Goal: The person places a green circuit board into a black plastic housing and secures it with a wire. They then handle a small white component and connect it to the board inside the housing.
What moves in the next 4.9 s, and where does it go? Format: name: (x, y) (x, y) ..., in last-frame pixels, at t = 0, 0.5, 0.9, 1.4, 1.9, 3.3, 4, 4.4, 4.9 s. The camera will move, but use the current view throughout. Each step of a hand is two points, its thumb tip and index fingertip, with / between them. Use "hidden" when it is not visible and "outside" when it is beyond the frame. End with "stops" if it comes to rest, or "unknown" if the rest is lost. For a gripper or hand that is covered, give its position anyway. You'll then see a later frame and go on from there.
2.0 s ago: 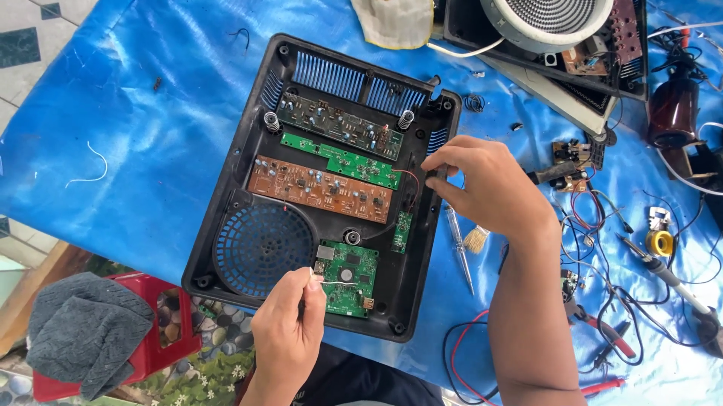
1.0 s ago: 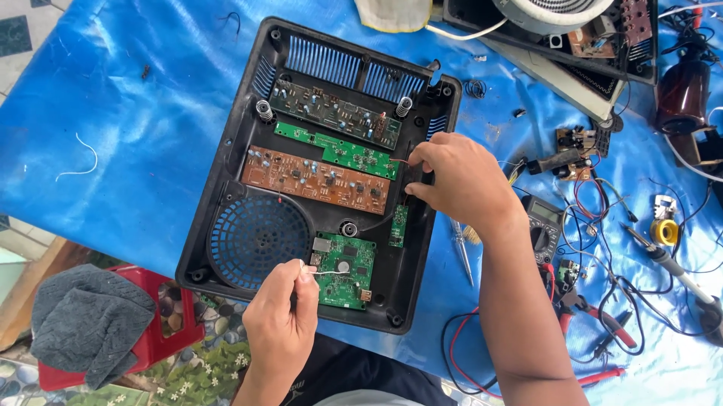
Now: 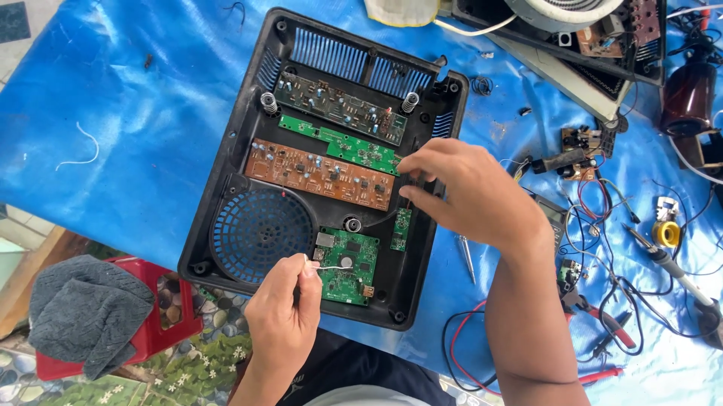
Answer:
short thin white wire: (327, 267) (327, 268) (327, 268) (325, 268) (324, 267) (338, 277) (319, 267) (248, 247) (249, 256)
left hand: (307, 271)/(311, 269) (307, 272)/(309, 269) (306, 272)/(310, 270) (306, 271)/(310, 269) (306, 274)/(310, 270) (338, 285)/(343, 312) (308, 255)/(325, 280) (249, 239)/(270, 264) (250, 242)/(275, 275)
right hand: (402, 191)/(398, 173) (393, 177)/(386, 179) (375, 186)/(380, 172) (350, 203)/(348, 174) (350, 206)/(347, 173) (362, 193)/(357, 202) (323, 209)/(316, 210) (299, 269)/(281, 260) (294, 250)/(282, 248)

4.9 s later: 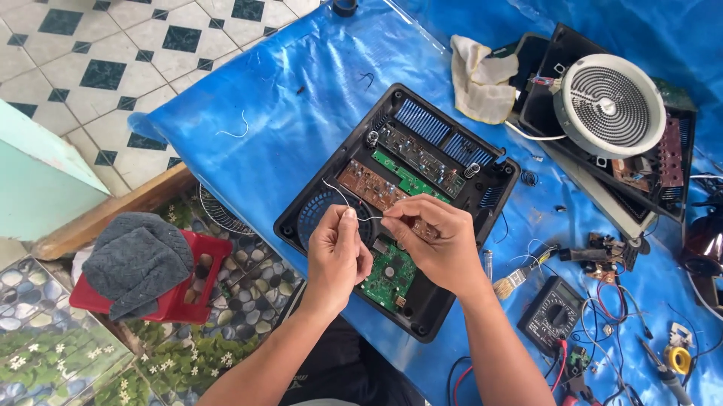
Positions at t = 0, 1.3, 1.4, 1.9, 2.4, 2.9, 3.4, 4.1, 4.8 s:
short thin white wire: (354, 214) (484, 164) (481, 172) (456, 191) (465, 196) (460, 207) (458, 206) (459, 208) (459, 214)
left hand: (350, 210)/(359, 238) (338, 225)/(342, 236) (339, 217)/(341, 219) (389, 206)/(390, 178) (417, 207)/(414, 185) (418, 204)/(414, 186) (420, 203)/(410, 186) (422, 196)/(403, 190) (426, 195)/(415, 188)
right hand: (390, 216)/(385, 211) (483, 179)/(484, 164) (481, 181)/(482, 171) (463, 195)/(457, 187) (472, 197)/(472, 196) (464, 208)/(467, 211) (461, 210)/(463, 210) (461, 210)/(464, 211) (458, 215)/(459, 214)

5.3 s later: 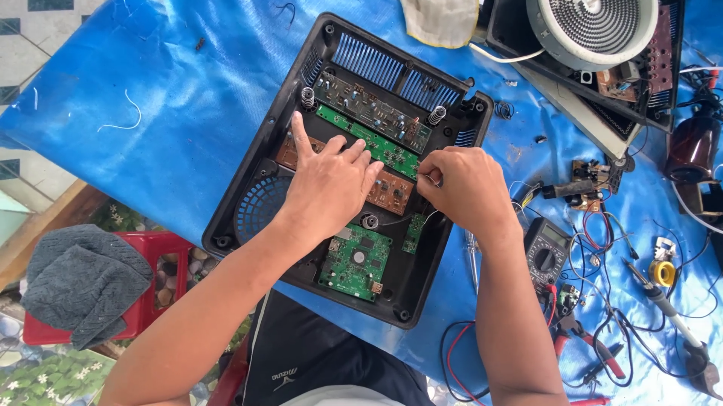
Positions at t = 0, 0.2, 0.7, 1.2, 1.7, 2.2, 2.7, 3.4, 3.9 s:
short thin white wire: (430, 201) (429, 204) (428, 203) (436, 186) (432, 182) (430, 189) (430, 190) (430, 171) (425, 173)
left hand: (382, 161)/(369, 157) (378, 161)/(368, 157) (378, 160)/(368, 158) (356, 159)/(364, 141) (347, 163)/(357, 152) (344, 167)/(356, 153) stops
right hand: (424, 180)/(423, 176) (424, 181)/(424, 178) (421, 181)/(422, 179) (434, 164)/(432, 159) (430, 165)/(430, 160) (424, 161)/(422, 159) (425, 162)/(421, 158) (431, 176)/(424, 172) (422, 177)/(419, 172)

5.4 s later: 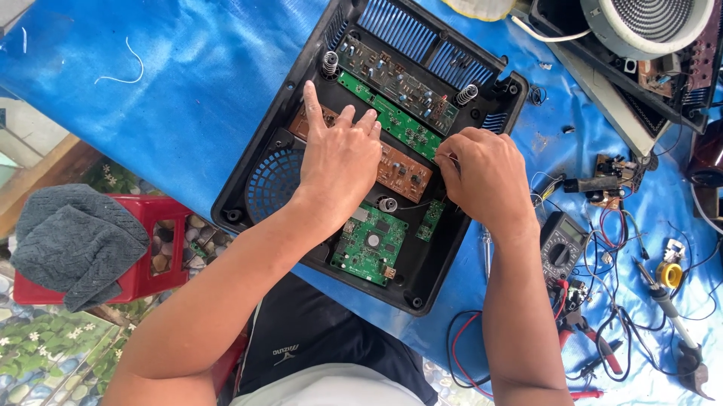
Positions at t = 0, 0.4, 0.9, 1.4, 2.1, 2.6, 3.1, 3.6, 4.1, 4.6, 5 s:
short thin white wire: (445, 158) (445, 160) (447, 186) (449, 196) hidden hidden hidden hidden hidden hidden hidden
left hand: (364, 148)/(377, 131) (365, 148)/(377, 132) (369, 147)/(375, 134) (375, 126)/(370, 115) (426, 126)/(436, 116) (426, 136)/(433, 126) (424, 146)/(444, 126) (426, 149)/(425, 146) (419, 148)/(418, 149) (409, 135)/(407, 144) (413, 137)/(411, 148)

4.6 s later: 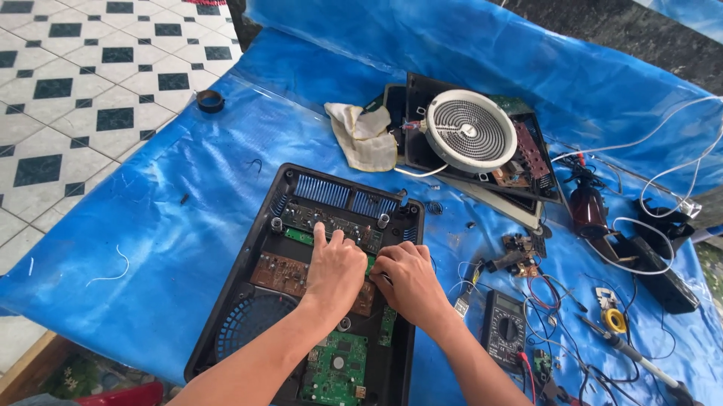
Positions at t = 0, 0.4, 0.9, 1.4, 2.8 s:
left hand: (348, 260)/(349, 267) (352, 261)/(353, 270) (354, 256)/(354, 262) (353, 258)/(354, 262) (357, 256)/(362, 257)

